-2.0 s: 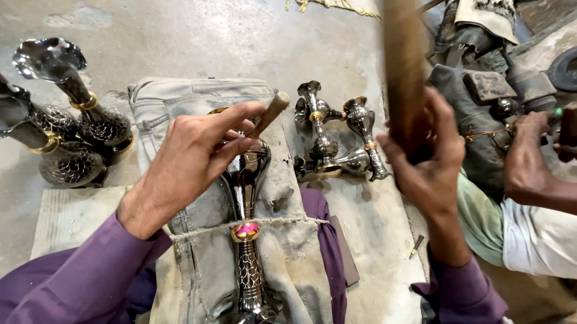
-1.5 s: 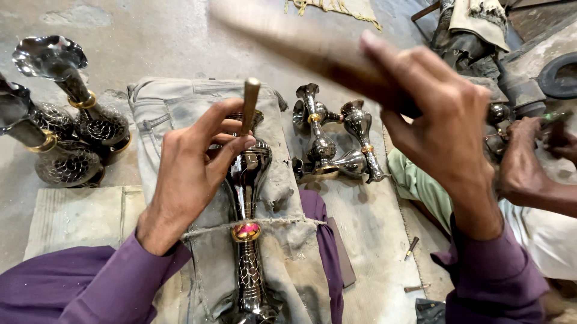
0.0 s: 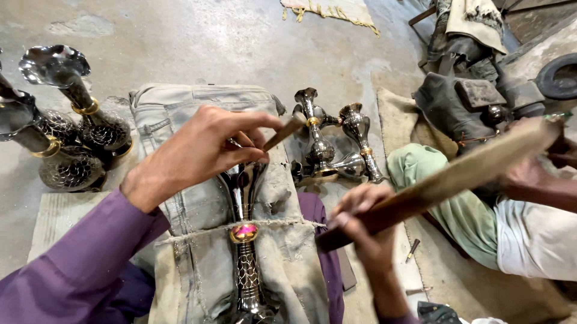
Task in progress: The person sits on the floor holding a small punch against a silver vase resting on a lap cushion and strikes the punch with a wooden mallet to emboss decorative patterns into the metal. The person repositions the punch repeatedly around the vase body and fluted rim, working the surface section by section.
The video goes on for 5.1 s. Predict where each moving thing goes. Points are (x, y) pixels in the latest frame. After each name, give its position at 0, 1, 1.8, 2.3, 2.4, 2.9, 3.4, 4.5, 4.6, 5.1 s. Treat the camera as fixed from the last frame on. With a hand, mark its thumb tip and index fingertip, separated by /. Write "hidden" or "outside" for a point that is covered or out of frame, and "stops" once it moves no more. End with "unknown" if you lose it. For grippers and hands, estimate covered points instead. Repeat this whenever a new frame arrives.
long flat wooden mallet: (433, 189) (341, 151) (346, 102) (285, 109) (258, 85) (265, 101) (350, 116) (342, 209) (349, 198) (327, 192)
small metal punch: (281, 136) (293, 152) (267, 134) (230, 142) (218, 142) (218, 139) (276, 143) (287, 188) (286, 168) (284, 156)
left hand: (265, 156)/(284, 128) (271, 166)/(294, 142) (255, 155)/(264, 119) (236, 154)/(224, 124) (235, 156)/(214, 131) (237, 151)/(220, 130) (260, 163)/(278, 134) (248, 171)/(289, 176) (254, 168)/(284, 163) (256, 172)/(286, 149)
right hand: (341, 219)/(362, 207) (352, 208)/(363, 179) (382, 149)/(388, 95) (359, 119)/(334, 70) (346, 115)/(320, 66) (342, 116)/(305, 68) (365, 170)/(380, 135) (353, 212)/(367, 204) (351, 215)/(362, 200) (340, 217)/(344, 181)

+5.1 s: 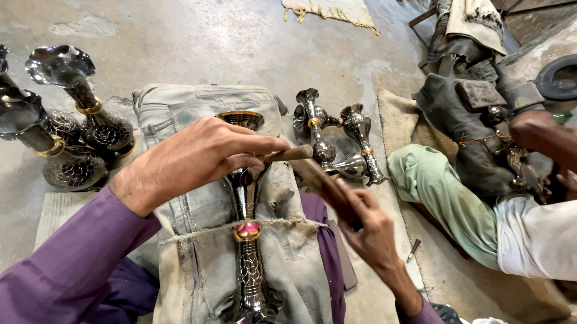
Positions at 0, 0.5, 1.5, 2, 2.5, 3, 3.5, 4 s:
long flat wooden mallet: (328, 192) (346, 153) (286, 57) (281, 77) (207, 22) (231, 84) (331, 85) (376, 147)
small metal punch: (286, 156) (279, 151) (220, 132) (201, 126) (200, 132) (193, 154) (180, 145) (289, 153)
left hand: (258, 172)/(288, 150) (255, 166)/(279, 145) (234, 152)/(217, 119) (226, 145)/(200, 119) (226, 147)/(196, 122) (224, 157)/(195, 150) (216, 144)/(188, 133) (267, 169)/(292, 145)
right hand: (340, 216)/(344, 181) (377, 180)/(396, 141) (362, 89)/(336, 46) (348, 105)/(316, 45) (334, 50)/outside (247, 63)/(209, 35) (330, 76)/(319, 60) (353, 207)/(381, 182)

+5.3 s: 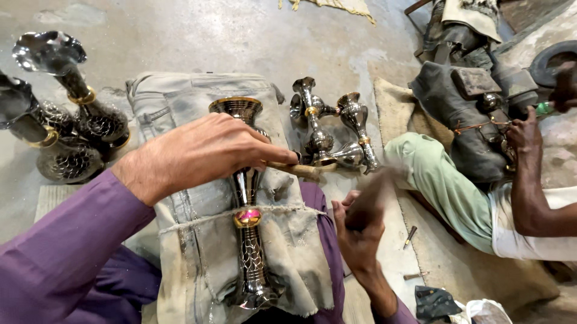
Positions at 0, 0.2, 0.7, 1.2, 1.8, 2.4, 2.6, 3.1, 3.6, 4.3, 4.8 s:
long flat wooden mallet: (372, 198) (377, 188) (375, 199) (392, 201) (421, 125) (329, 89) (352, 46) (218, 59) (195, 63) (326, 142) (339, 135)
small metal punch: (293, 169) (288, 161) (291, 172) (290, 171) (266, 141) (235, 129) (227, 128) (205, 130) (201, 139) (275, 140) (277, 141)
left hand: (258, 159)/(301, 154) (262, 162)/(293, 147) (253, 156)/(297, 156) (247, 158)/(294, 156) (246, 158)/(266, 128) (233, 147)/(234, 113) (229, 148)/(226, 112) (222, 146)/(203, 119) (224, 153)/(200, 130) (257, 160)/(275, 132) (250, 155)/(276, 132)
right hand: (337, 204)/(354, 195) (343, 204)/(362, 195) (348, 201)/(369, 191) (349, 201)/(362, 195) (379, 183)/(411, 149) (384, 138)/(369, 89) (377, 111)/(349, 74) (321, 88)/(284, 43) (316, 106)/(264, 27) (361, 180)/(354, 139) (380, 172)/(381, 131)

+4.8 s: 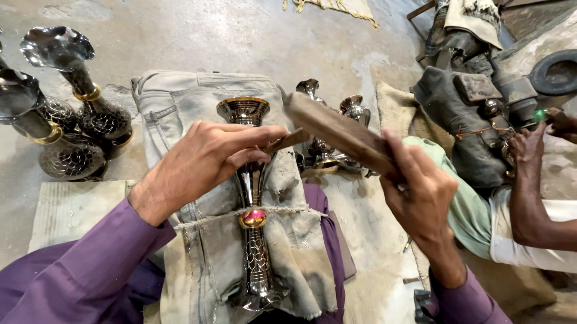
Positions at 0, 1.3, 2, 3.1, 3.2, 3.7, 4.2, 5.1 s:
long flat wooden mallet: (347, 137) (349, 185) (445, 145) (312, 117) (288, 99) (259, 101) (309, 111) (332, 147)
small metal punch: (286, 142) (283, 170) (270, 158) (230, 143) (224, 142) (207, 145) (230, 142) hidden
left hand: (258, 156)/(286, 133) (254, 167)/(286, 158) (249, 170)/(272, 151) (228, 160)/(229, 130) (228, 159)/(223, 128) (225, 159)/(206, 137) (236, 158)/(232, 127) (243, 169)/(255, 143)
right hand: (387, 175)/(390, 134) (371, 190)/(382, 173) (382, 164)/(414, 144) (378, 113)/(349, 92) (372, 101)/(346, 63) (325, 76)/(260, 49) (372, 118)/(344, 82) (380, 154)/(377, 117)

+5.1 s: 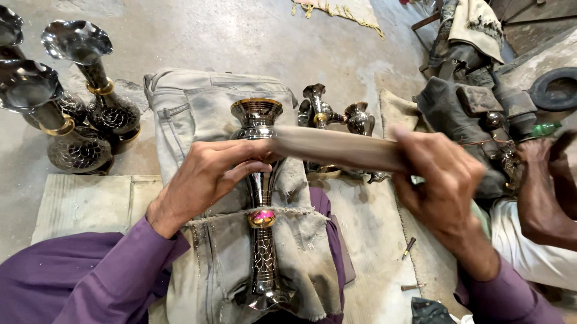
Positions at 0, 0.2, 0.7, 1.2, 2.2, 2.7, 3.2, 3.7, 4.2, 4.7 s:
long flat wooden mallet: (347, 150) (342, 158) (441, 160) (251, 292) (392, 200) (368, 150) (362, 151) (353, 120) (339, 141) (341, 138)
small metal punch: hidden hidden (212, 161) (225, 235) (264, 138) (311, 154) (313, 158) (269, 146) (286, 148) (302, 150)
left hand: (260, 167)/(274, 143) (263, 170)/(282, 151) (226, 178)/(218, 150) (249, 248)/(222, 223) (266, 163)/(264, 126) (291, 169)/(312, 145) (291, 168)/(318, 145) (271, 160)/(267, 129) (269, 161)/(258, 141) (287, 168)/(302, 137)
right hand: (394, 159)/(395, 123) (391, 163)/(390, 132) (381, 209)/(395, 180) (291, 309)/(292, 276) (321, 237)/(332, 228) (356, 201)/(380, 170) (388, 192)/(408, 154) (401, 157)/(425, 116) (400, 152)/(398, 114) (377, 174)/(398, 134)

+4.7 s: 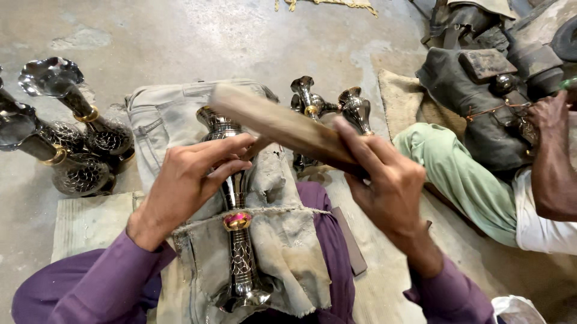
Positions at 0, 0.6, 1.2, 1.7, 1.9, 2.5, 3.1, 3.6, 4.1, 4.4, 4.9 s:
long flat wooden mallet: (293, 131) (386, 180) (363, 164) (375, 172) (362, 162) (354, 120) (267, 100) (221, 116) (222, 116) (232, 106) (186, 87)
small metal punch: (255, 148) (265, 133) (286, 163) (285, 164) (284, 158) (269, 145) (231, 134) (211, 146) (209, 147) (205, 142) (205, 148)
left hand: (244, 168)/(251, 136) (248, 155)/(268, 126) (263, 167)/(293, 150) (257, 164)/(291, 151) (257, 165)/(287, 148) (249, 161)/(269, 135) (226, 154)/(222, 122) (222, 158)/(203, 133) (222, 159)/(203, 137) (225, 156)/(203, 133) (225, 155)/(198, 138)
right hand: (340, 162)/(342, 120) (298, 222)/(310, 208) (320, 198)/(330, 194) (321, 201)/(330, 198) (326, 196)/(338, 192) (336, 178)/(348, 156) (344, 130)/(331, 80) (303, 110)/(262, 72) (304, 115)/(276, 84) (314, 118)/(292, 86) (309, 118)/(279, 75)

